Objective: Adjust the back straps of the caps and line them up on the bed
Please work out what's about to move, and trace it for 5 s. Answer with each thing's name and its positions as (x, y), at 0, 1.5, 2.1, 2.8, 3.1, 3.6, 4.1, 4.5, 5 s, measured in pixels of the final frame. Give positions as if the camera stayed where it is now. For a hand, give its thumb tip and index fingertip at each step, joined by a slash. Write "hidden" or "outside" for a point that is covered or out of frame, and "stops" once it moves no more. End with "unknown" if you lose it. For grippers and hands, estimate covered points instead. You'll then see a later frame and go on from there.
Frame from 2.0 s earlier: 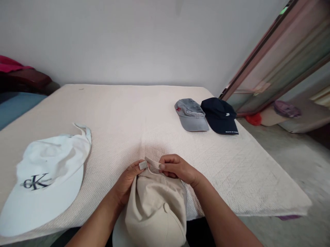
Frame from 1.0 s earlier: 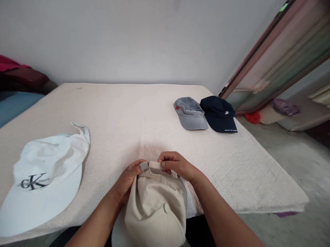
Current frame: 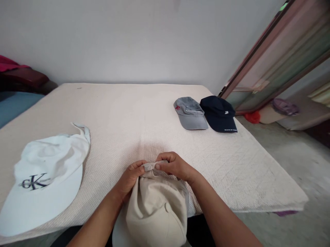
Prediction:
beige cap: (156, 209) (158, 211) (157, 211) (159, 214) stops
left hand: (150, 167)/(149, 168) (154, 173)/(153, 169) (151, 171)/(154, 169) (154, 173)/(152, 174) (157, 173)/(156, 173) (157, 174)/(155, 173) unknown
right hand: (155, 166)/(158, 168) (158, 166)/(159, 163) (163, 167)/(164, 168) (159, 170)/(159, 166) (159, 170)/(158, 166) (157, 171)/(157, 167) (160, 169)/(157, 165) (156, 169)/(157, 167) (157, 168)/(157, 165)

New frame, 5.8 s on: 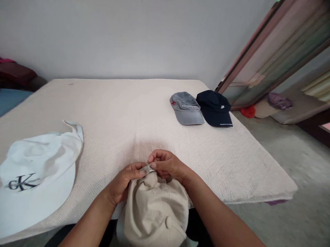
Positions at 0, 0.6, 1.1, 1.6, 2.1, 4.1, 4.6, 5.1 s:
beige cap: (155, 211) (155, 211) (150, 194) (132, 176) (142, 136) (159, 107) stops
white CK logo cap: (35, 179) (35, 179) (35, 179) (35, 179) (35, 179) outside (121, 192) (141, 232)
left hand: (146, 173)/(150, 170) (150, 171)/(152, 170) (133, 154)/(143, 161) unknown
right hand: (151, 165)/(151, 163) (152, 163)/(151, 162) (163, 150)/(162, 151) (164, 152)/(153, 156) (168, 140)/(163, 135) (44, 162)/(52, 156) (158, 175)/(152, 163) (172, 223)/(162, 206)

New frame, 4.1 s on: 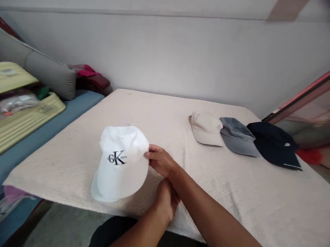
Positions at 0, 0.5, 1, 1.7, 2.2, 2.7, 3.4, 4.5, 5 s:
white CK logo cap: (120, 161) (205, 202) outside outside outside outside outside outside outside
right hand: (145, 155)/(144, 151) (243, 200)/(230, 184) outside/(244, 236) (250, 201)/(247, 204) (242, 203)/(241, 207) (247, 212)/(232, 203) (242, 206)/(234, 202) (237, 213)/(232, 208) (243, 202)/(236, 201)

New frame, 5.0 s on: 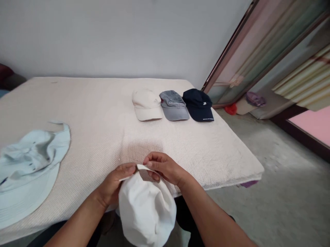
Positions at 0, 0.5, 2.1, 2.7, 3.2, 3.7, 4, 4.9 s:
white CK logo cap: (147, 207) (143, 178) (212, 146) stops
pale blue polo cap: (29, 172) (29, 172) (29, 172) (59, 180) (118, 175) (124, 192) (134, 207) (123, 209)
left hand: (137, 168)/(141, 171) (119, 144)/(127, 142) outside (32, 174)/(27, 183) (87, 170)/(95, 173) (90, 181)/(106, 176) (103, 199)/(122, 184) (111, 178)/(121, 165)
right hand: (147, 164)/(147, 165) (175, 173)/(168, 164) (129, 154)/(126, 154) (103, 168)/(102, 170) (135, 150)/(130, 146) (155, 156)/(150, 157) (164, 155)/(155, 158) (146, 150)/(143, 156)

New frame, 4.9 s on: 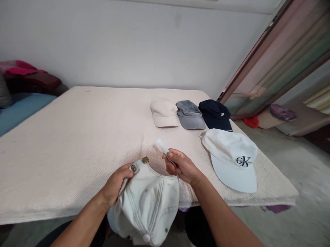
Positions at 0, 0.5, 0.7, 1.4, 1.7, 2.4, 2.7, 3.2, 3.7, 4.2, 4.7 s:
left hand: (137, 174)/(145, 164) (145, 168)/(147, 163) (147, 165)/(149, 165) (147, 167)/(148, 167) (147, 166)/(149, 165) (149, 168)/(150, 171) (151, 169)/(151, 173) (152, 171)/(151, 179) (152, 171)/(150, 178) (153, 171)/(153, 175) (152, 177)/(153, 173)
right hand: (169, 152)/(164, 158) (167, 155)/(165, 161) (163, 159)/(162, 167) (161, 164)/(161, 170) (160, 164)/(160, 171) (159, 170)/(163, 175) (159, 169)/(161, 174) (159, 172)/(161, 175) (157, 172)/(161, 174) (157, 170)/(160, 173) (161, 172)/(161, 172)

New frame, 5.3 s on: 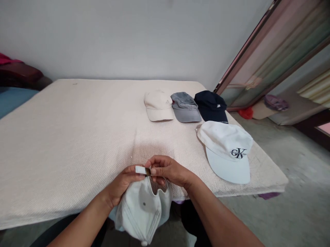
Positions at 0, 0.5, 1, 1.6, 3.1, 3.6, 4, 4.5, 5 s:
pale blue polo cap: (142, 208) (142, 209) (143, 208) (145, 206) (150, 188) (152, 172) (186, 153) stops
left hand: (147, 177)/(150, 172) (147, 178)/(143, 177) (147, 176)/(142, 178) (150, 171)/(144, 177) (135, 143)/(140, 144) (130, 133)/(138, 130) (161, 142)/(166, 138) (177, 160)/(173, 154) (178, 162)/(175, 157)
right hand: (151, 171)/(148, 168) (151, 173)/(154, 173) (148, 173)/(155, 175) (149, 175)/(156, 175) (169, 155)/(171, 164) (180, 166)/(178, 160) (205, 138)/(203, 132) (197, 142)/(195, 135) (202, 137)/(200, 131)

